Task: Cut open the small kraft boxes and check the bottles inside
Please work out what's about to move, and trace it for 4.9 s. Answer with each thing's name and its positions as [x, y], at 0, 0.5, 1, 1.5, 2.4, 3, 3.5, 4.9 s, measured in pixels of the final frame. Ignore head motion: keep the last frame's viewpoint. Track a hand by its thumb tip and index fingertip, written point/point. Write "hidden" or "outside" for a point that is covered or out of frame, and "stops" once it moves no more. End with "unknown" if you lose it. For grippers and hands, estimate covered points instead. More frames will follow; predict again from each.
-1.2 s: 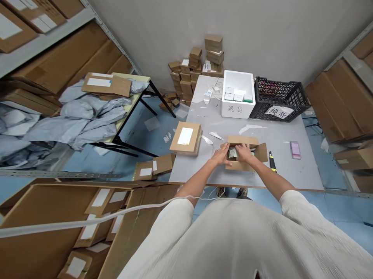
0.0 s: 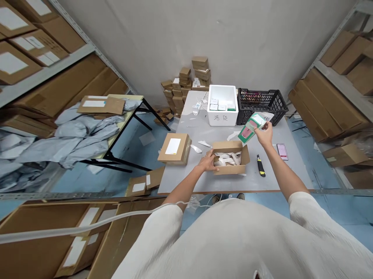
open kraft box with paper filler: [229, 158] [228, 159] [228, 158] [227, 157] [221, 144] [216, 133] stops
green and white product carton: [251, 128] [254, 146] [254, 150] [255, 149] [255, 149] [255, 149] [255, 149] [243, 160]
left hand: [219, 171]/[218, 157] [217, 173]/[216, 155] [217, 172]/[216, 154] [218, 168]/[215, 159] [212, 153]/[212, 153] [209, 152]/[212, 145] [222, 154]/[227, 146] [236, 165]/[235, 158]
right hand: [256, 128]/[261, 122] [254, 146]/[260, 142] [253, 150]/[258, 144] [240, 162]/[238, 159] [235, 154]/[235, 151] [229, 144]/[228, 142] [245, 147]/[244, 142] [245, 163]/[247, 162]

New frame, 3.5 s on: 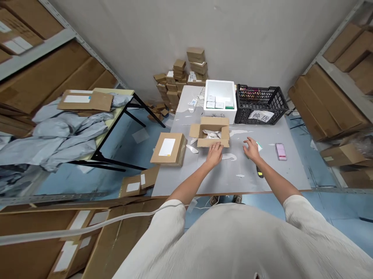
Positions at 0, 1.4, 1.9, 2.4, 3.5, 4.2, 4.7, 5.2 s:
green and white product carton: [258, 147] [241, 160] stops
left hand: [220, 154]/[225, 146] [234, 165]/[233, 157] [239, 169]/[233, 158] [240, 168]/[234, 158] [239, 166]/[235, 155] [238, 166]/[238, 153] [237, 165]/[242, 155] [236, 166]/[241, 160]
right hand: [243, 147]/[242, 142] [243, 163]/[245, 161] [240, 163]/[242, 160] [241, 162]/[244, 156] [242, 164]/[242, 156] [242, 156]/[240, 154] [244, 159]/[241, 152] [245, 160]/[242, 155]

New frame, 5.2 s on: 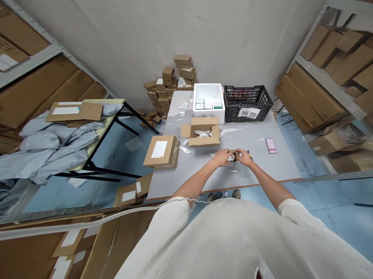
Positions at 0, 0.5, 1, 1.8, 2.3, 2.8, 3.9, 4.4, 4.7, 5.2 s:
pink bottle with silver cap: [231, 157] [231, 157] [231, 157] [230, 157] [230, 156] [232, 152] [234, 144] [227, 142] stops
left hand: [229, 163]/[233, 157] [228, 161]/[227, 160] [229, 162]/[228, 159] [231, 164]/[231, 153] [230, 163]/[230, 152] [229, 163]/[228, 149] [230, 155]/[227, 146] [230, 148]/[226, 142] [229, 147]/[225, 140] [229, 151]/[224, 141]
right hand: [237, 156]/[234, 152] [239, 156]/[234, 152] [235, 157]/[234, 157] [231, 158]/[230, 154] [231, 160]/[232, 154] [232, 153]/[234, 148] [238, 138]/[244, 132] [230, 140]/[230, 133] [227, 143]/[228, 137] [227, 144]/[231, 143]

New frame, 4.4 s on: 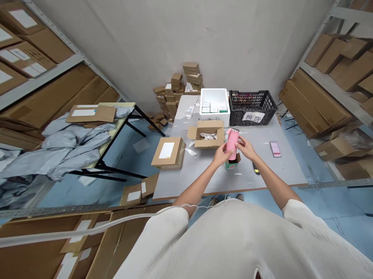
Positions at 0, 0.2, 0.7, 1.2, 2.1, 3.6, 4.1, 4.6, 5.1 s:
pink bottle with silver cap: [232, 144] [232, 145] [231, 147] [229, 147] [227, 144] [227, 150] [232, 152] [235, 151] [235, 155]
left hand: [235, 150]/[231, 144] [233, 149]/[230, 142] [234, 153]/[228, 143] [233, 152]/[227, 143] [226, 144]/[225, 142] unknown
right hand: [235, 142]/[235, 136] [232, 145]/[233, 140] [232, 146]/[236, 145] [231, 147]/[233, 144] [230, 149]/[230, 140] [229, 157]/[227, 143] [233, 157]/[228, 146] [235, 156]/[235, 147] [236, 159]/[236, 150]

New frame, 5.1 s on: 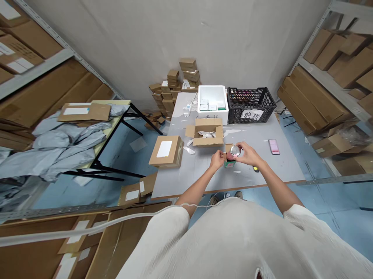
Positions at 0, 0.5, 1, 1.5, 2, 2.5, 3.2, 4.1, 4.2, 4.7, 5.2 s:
green and white product carton: [230, 160] [229, 159] [229, 160] [230, 159] [230, 160] [231, 159] [230, 160] [231, 138] [230, 131] [216, 93] [209, 100]
left hand: [223, 159]/[223, 155] [224, 162]/[223, 158] [223, 162]/[222, 156] [226, 159]/[225, 155] [224, 157]/[226, 155] [229, 164]/[227, 158] [226, 163]/[227, 158] [219, 158]/[222, 156] [218, 157]/[222, 154] [212, 144]/[216, 142] [209, 142]/[214, 140]
right hand: [235, 157]/[235, 148] [232, 158]/[232, 149] [230, 161]/[231, 153] [235, 156]/[235, 153] [238, 156]/[234, 154] [234, 162]/[233, 158] [233, 166]/[232, 160] [239, 142]/[241, 136] [239, 135]/[241, 128] [224, 100]/[226, 94] [211, 104]/[213, 100]

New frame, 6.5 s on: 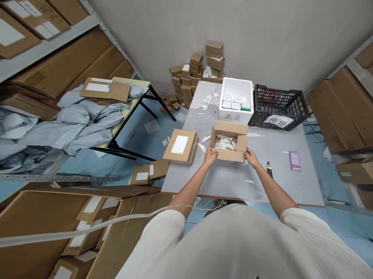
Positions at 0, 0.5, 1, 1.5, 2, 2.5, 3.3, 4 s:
open kraft box with paper filler: [229, 143] [225, 142] [198, 135] [150, 143] [165, 154] stops
sealed kraft box with white label: [181, 146] [181, 146] [181, 146] [181, 146] [181, 146] [185, 145] [207, 150] [239, 155]
left hand: [218, 151]/[216, 143] [217, 159]/[213, 149] [190, 163]/[171, 152] [144, 178]/[115, 174] [168, 171]/[160, 162] [184, 161]/[177, 150] [204, 168]/[200, 157] [233, 173]/[232, 164]
right hand: [242, 151]/[241, 146] [244, 152]/[241, 144] [220, 145]/[217, 134] [165, 148]/[166, 136] [193, 155]/[192, 149] [198, 162]/[195, 153] [216, 164]/[217, 154] [246, 168]/[248, 159]

